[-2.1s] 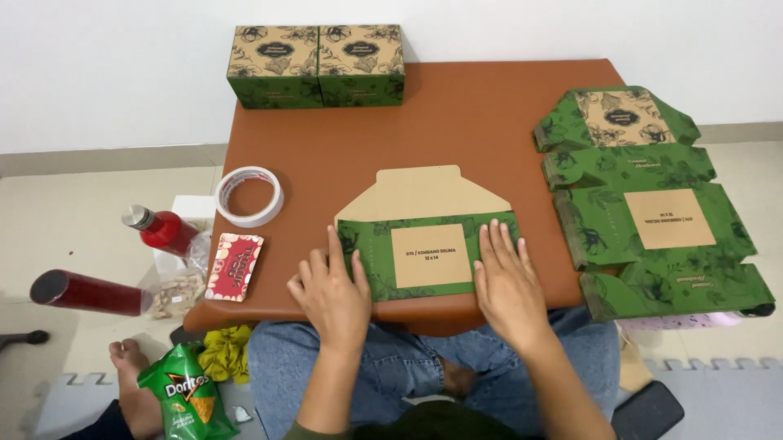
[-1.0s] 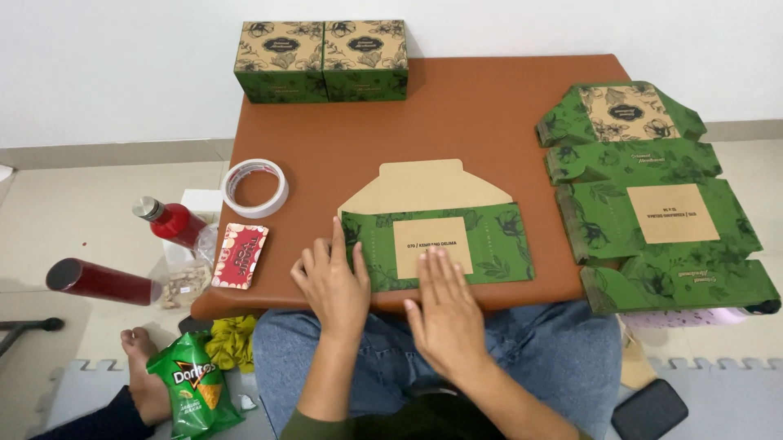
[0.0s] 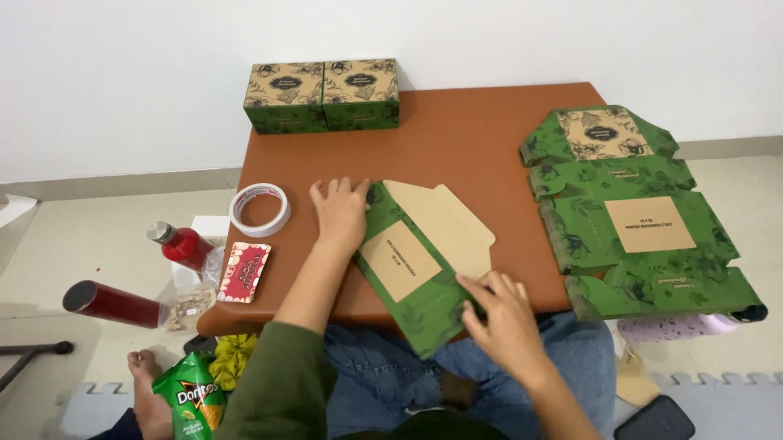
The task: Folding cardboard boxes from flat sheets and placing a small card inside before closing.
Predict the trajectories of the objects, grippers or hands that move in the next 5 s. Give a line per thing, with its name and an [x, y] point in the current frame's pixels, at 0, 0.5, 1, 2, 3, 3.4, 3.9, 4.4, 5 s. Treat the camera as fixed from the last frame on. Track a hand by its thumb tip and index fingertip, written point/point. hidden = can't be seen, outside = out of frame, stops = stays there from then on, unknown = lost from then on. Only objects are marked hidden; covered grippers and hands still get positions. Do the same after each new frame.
green and tan cardboard box blank: [418, 259] [417, 249] [409, 253] [413, 251] [414, 252] [421, 251] [400, 257] [398, 252] [398, 251]
left hand: [362, 204]/[363, 180] [410, 250]/[403, 218] [420, 278]/[427, 247] [420, 277]/[425, 247] [402, 258]/[395, 252] [353, 289]/[350, 251] [367, 289]/[353, 239] [397, 270]/[390, 240] [398, 268]/[390, 239]
right hand: [468, 304]/[460, 276] [436, 314]/[448, 282] [445, 263]/[463, 230] [450, 233]/[456, 207] [458, 286]/[471, 253] [502, 255]/[514, 225] [389, 278]/[381, 248] [418, 273]/[424, 237] [424, 295]/[425, 247]

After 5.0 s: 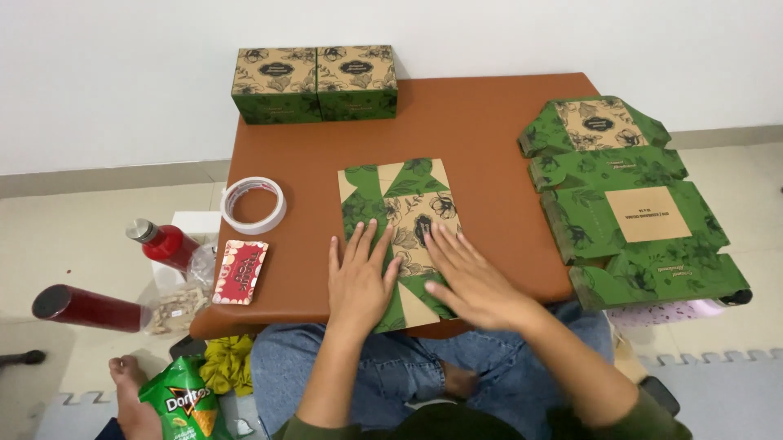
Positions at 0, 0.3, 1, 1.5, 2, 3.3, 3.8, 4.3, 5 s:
green and tan cardboard box blank: [401, 242] [401, 241] [403, 240] [412, 241] [408, 245] [412, 197] [415, 207] [412, 210] [409, 211]
left hand: [401, 259]/[392, 230] [401, 259]/[392, 230] [398, 258]/[386, 227] [393, 281]/[375, 241] [410, 306]/[403, 278] [386, 256]/[394, 243] [400, 329]/[401, 296] [431, 282]/[422, 250] [433, 289]/[425, 250]
right hand: [430, 286]/[428, 237] [446, 279]/[435, 249] [419, 317]/[425, 253] [496, 238]/[491, 216] [507, 231]/[483, 209] [503, 244]/[485, 239] [502, 316]/[488, 301] [458, 349]/[452, 313] [437, 372]/[446, 318]

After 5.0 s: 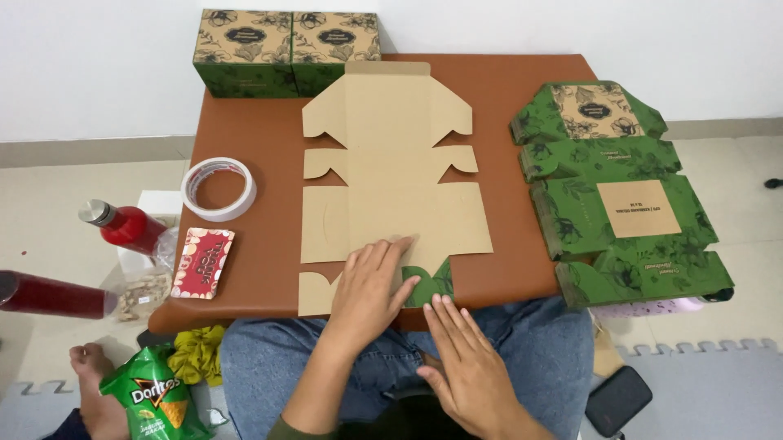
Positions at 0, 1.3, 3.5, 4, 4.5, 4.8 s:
green and tan cardboard box blank: [391, 196] [389, 199] [391, 208] [395, 206] [391, 196] [396, 176]
left hand: [416, 278]/[407, 237] [420, 281]/[408, 231] [417, 284]/[407, 249] [421, 283]/[412, 246] [418, 278]/[410, 239] [422, 262]/[415, 227]
right hand: [416, 364]/[428, 308] [444, 280]/[432, 240] unknown

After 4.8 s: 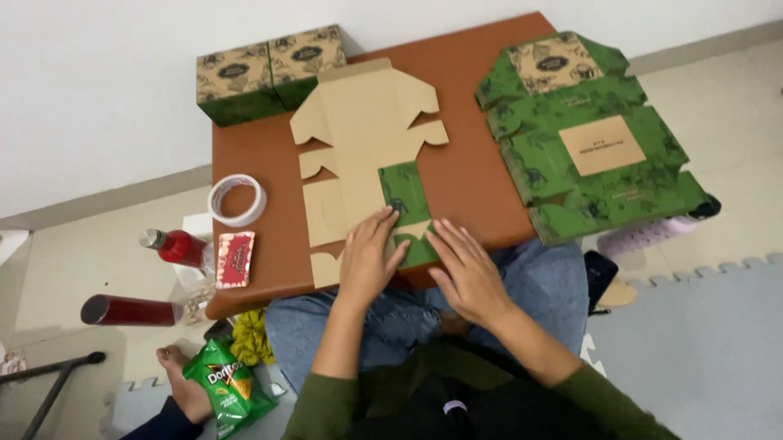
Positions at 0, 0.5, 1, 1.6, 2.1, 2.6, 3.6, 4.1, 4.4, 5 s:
green and tan cardboard box blank: [367, 174] [371, 169] [368, 175] [379, 210] [377, 207] [374, 210] [369, 210] [373, 214] [373, 213] [367, 201]
left hand: [405, 244]/[395, 214] [404, 244]/[394, 216] [409, 249]/[399, 217] [411, 268]/[400, 239] [404, 245]/[392, 203] [404, 244]/[390, 204] [403, 247]/[388, 206] [404, 247]/[390, 207] [405, 246]/[390, 207] [405, 232]/[393, 197]
right hand: [432, 267]/[429, 233] [392, 208]/[404, 180] [408, 196]/[399, 173] [420, 231]/[423, 198] [419, 238]/[414, 204] [412, 211]/[408, 172] [409, 184]/[406, 151] [399, 149]/[390, 127] [401, 172]/[396, 153] [411, 141]/[412, 128]

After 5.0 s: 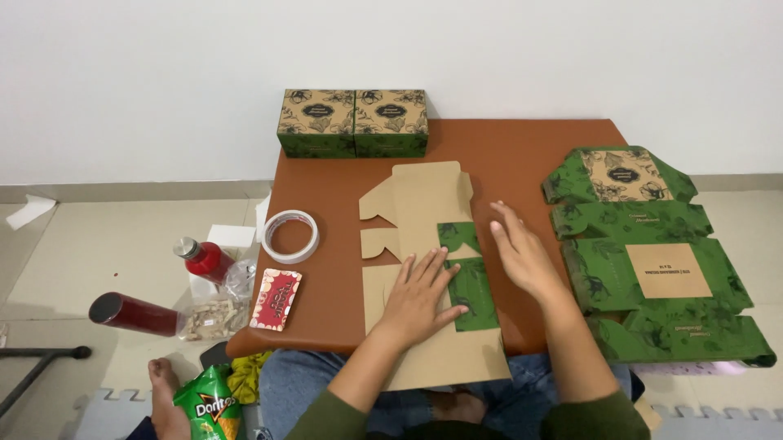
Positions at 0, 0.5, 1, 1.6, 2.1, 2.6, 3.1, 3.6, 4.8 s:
green and tan cardboard box blank: [432, 266] [439, 242] [438, 250] stops
left hand: [467, 309]/[457, 268] [455, 280]/[457, 244] [386, 337]/[382, 332] [407, 375]/[382, 336] [448, 347]/[430, 300] [460, 384]/[438, 330] [441, 355]/[421, 316] [442, 353]/[404, 310] [432, 269]/[419, 234]
right hand: [496, 223]/[493, 206] [499, 355]/[501, 335] [490, 348]/[478, 334] [492, 321]/[512, 283] [485, 326]/[478, 291] [484, 324]/[478, 290] [483, 325]/[478, 291] [484, 327]/[479, 292] [445, 314]/[440, 281]

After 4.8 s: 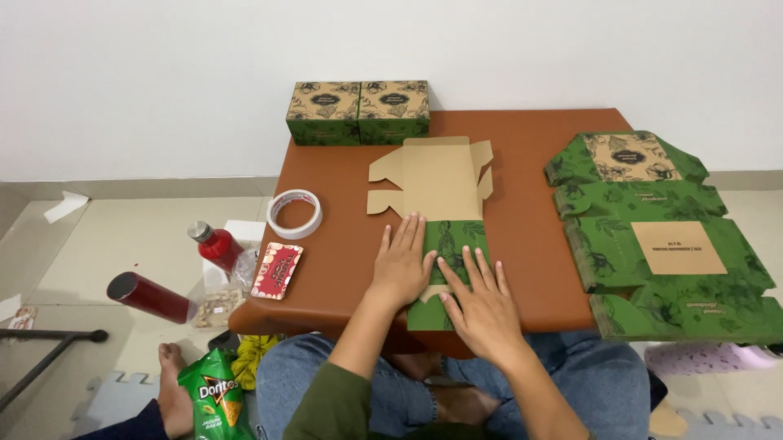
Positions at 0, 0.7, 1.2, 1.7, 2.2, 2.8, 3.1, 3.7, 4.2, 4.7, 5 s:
green and tan cardboard box blank: [442, 232] [447, 252] [448, 249] [448, 250] [448, 251] [450, 249] [451, 248] [449, 249] [453, 239] [449, 249] [439, 248]
left hand: [433, 253]/[421, 221] [442, 278]/[424, 242] [441, 262]/[417, 229] [442, 241]/[424, 212] [442, 240]/[423, 212] [442, 239]/[413, 205] [437, 223]/[414, 196] [426, 196]/[413, 171] [403, 208]/[383, 186] [374, 268]/[343, 243] [372, 296]/[336, 271]
right hand: [443, 293]/[440, 263] [454, 325]/[454, 284] [454, 323]/[453, 283] [454, 322]/[453, 283] [455, 322]/[453, 283] [453, 321]/[452, 283] [453, 320]/[453, 282] [453, 320]/[452, 281] [510, 294]/[506, 255] [576, 324]/[589, 283] [567, 309]/[589, 264]

